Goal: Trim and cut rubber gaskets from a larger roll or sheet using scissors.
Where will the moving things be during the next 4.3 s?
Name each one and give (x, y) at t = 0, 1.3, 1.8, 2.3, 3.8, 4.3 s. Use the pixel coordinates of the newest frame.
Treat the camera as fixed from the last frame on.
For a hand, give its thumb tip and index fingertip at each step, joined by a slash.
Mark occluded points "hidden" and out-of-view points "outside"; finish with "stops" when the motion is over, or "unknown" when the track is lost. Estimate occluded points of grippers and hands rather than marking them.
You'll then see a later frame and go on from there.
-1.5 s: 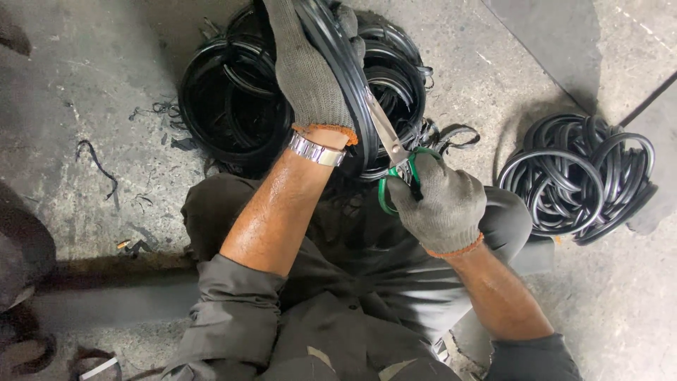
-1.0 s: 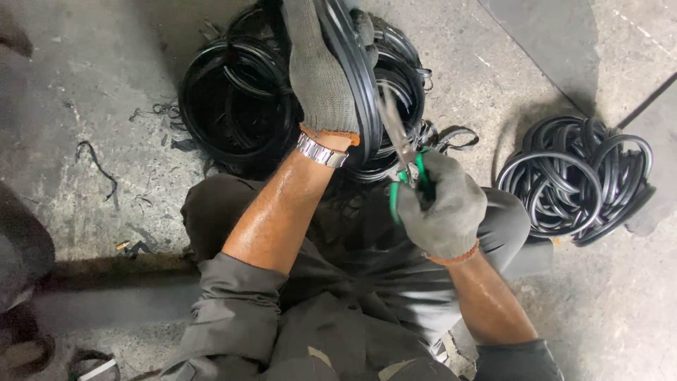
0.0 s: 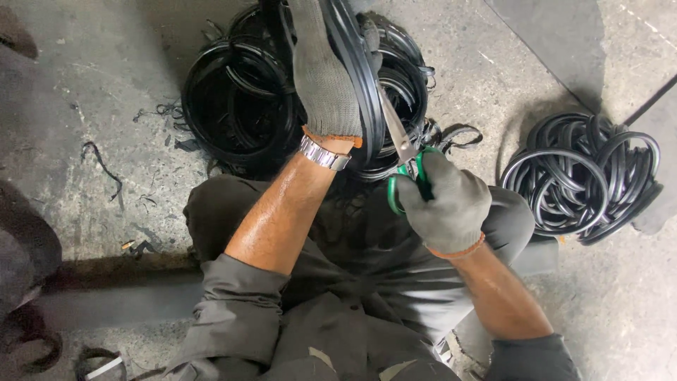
green-handled scissors: (407, 155) (411, 156) (409, 156) (402, 154) (427, 92) (470, 82)
large black rubber gasket ring: (341, 68) (344, 70) (345, 70) (334, 67) (359, 59) (382, 65)
left hand: (329, 37)/(346, 32) (350, 58)/(365, 56) (355, 62)/(367, 52) (321, 41)/(347, 40) (355, 44)/(394, 38) (376, 36)/(412, 9)
right hand: (393, 178)/(421, 161) (403, 179)/(427, 162) (401, 182)/(431, 165) (396, 180)/(425, 171) (420, 126)/(457, 110) (481, 95)/(447, 100)

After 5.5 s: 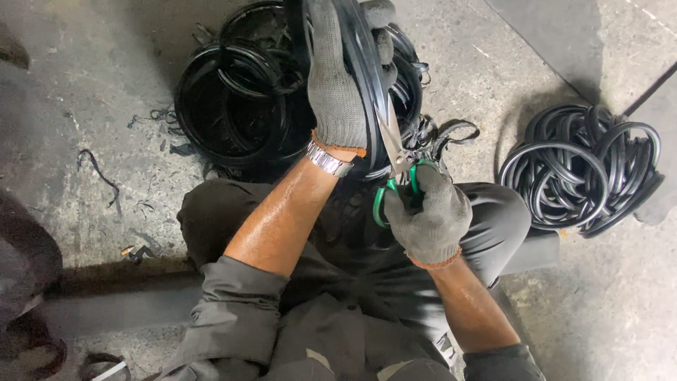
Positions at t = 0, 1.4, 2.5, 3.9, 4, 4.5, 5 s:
green-handled scissors: (399, 163) (419, 119) (407, 157) (483, 109) (485, 97) (426, 100) (396, 119)
large black rubber gasket ring: (354, 72) (370, 69) (374, 76) (390, 54) (381, 33) (286, 26) (307, 31)
left hand: (328, 29)/(370, 23) (340, 32)/(395, 36) (345, 20)/(418, 34) (367, 97)/(363, 78) (351, 91)/(348, 64) outside outside
right hand: (394, 186)/(419, 169) (396, 148)/(418, 129) (395, 183)/(408, 165) (455, 131)/(470, 119) (451, 124)/(471, 110) (407, 126)/(424, 115) (387, 143)/(401, 132)

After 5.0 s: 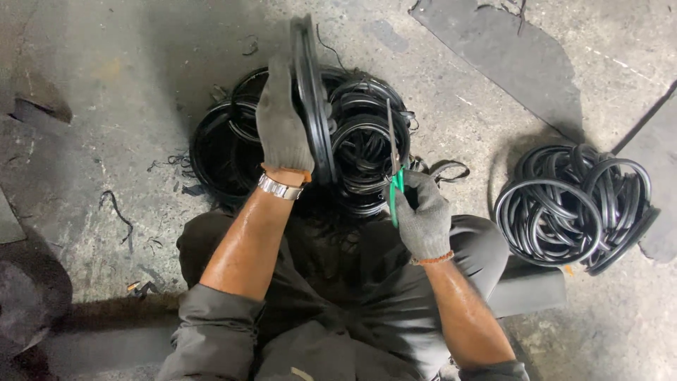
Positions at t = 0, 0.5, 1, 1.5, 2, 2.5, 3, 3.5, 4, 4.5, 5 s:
green-handled scissors: (396, 169) (381, 199) (374, 205) (373, 207) (368, 192) (390, 137) (419, 169) (380, 209) (365, 212) (369, 194) (377, 150)
large black rubber gasket ring: (313, 104) (337, 104) (342, 120) (342, 119) (340, 113) (354, 113) (339, 153) (336, 127) (336, 123) (341, 115) (350, 116)
left hand: (281, 67)/(306, 71) (316, 75)/(328, 65) (319, 80)/(329, 68) (317, 83)/(332, 71) (323, 89)/(335, 83) (353, 100)/(356, 91) (332, 115)/(340, 107) (318, 85)/(326, 80) (322, 84)/(330, 81) (333, 87)/(340, 89) (344, 103)/(350, 101)
right hand: (388, 191)/(401, 180) (381, 223)/(392, 202) (372, 231)/(387, 209) (370, 231)/(386, 213) (363, 216)/(382, 201) (391, 161)/(404, 155) (424, 178)/(408, 186) (375, 232)/(383, 216) (363, 235)/(377, 216) (366, 217)/(379, 204) (376, 174)/(384, 166)

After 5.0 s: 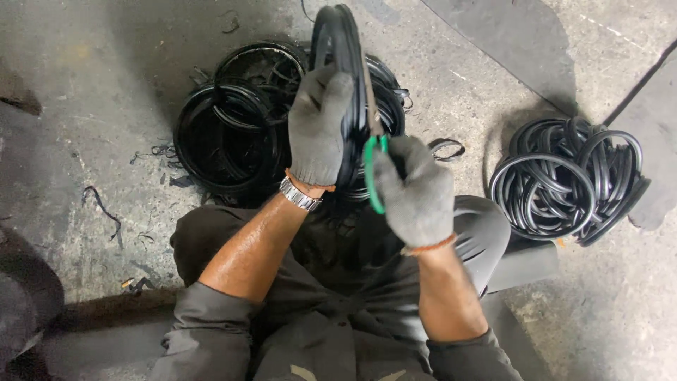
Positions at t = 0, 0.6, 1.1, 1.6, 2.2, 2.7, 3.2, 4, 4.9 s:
green-handled scissors: (376, 129) (387, 180) (364, 200) (364, 183) (393, 130) (389, 188) (369, 201) (386, 142) (369, 201)
large black rubber gasket ring: (345, 93) (352, 114) (336, 111) (335, 105) (358, 103) (361, 115) (341, 113) (352, 104) (339, 112)
left hand: (338, 78)/(345, 76) (350, 82)/(353, 81) (320, 61)/(332, 73) (323, 63)/(331, 70) (357, 92)/(358, 89) (356, 78)/(357, 85) (329, 63)/(337, 76) (354, 83)/(358, 92) (327, 64)/(337, 80)
right hand: (376, 155)/(383, 147) (390, 202)/(393, 194) (362, 223)/(376, 205) (360, 207)/(376, 192) (392, 154)/(399, 148) (394, 208)/(398, 200) (368, 228)/(382, 210) (386, 168)/(398, 156) (370, 226)/(383, 207)

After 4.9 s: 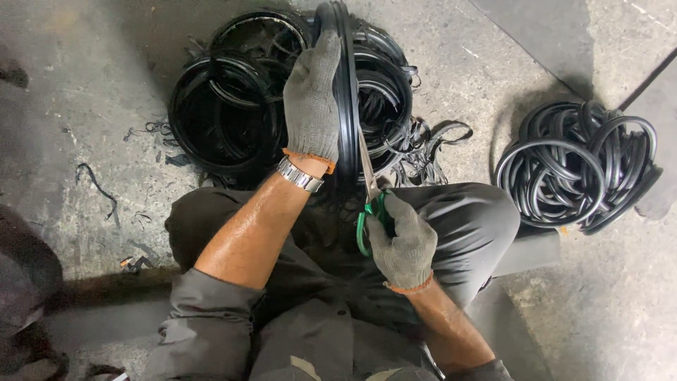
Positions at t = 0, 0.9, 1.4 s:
green-handled scissors: (372, 190) (394, 114) (388, 174)
large black rubber gasket ring: (344, 95) (360, 81) (358, 96)
left hand: (332, 41)/(342, 59) (363, 64)/(369, 71) (351, 50)/(355, 66)
right hand: (373, 216)/(387, 197) (394, 146)/(405, 133) (389, 196)/(400, 186)

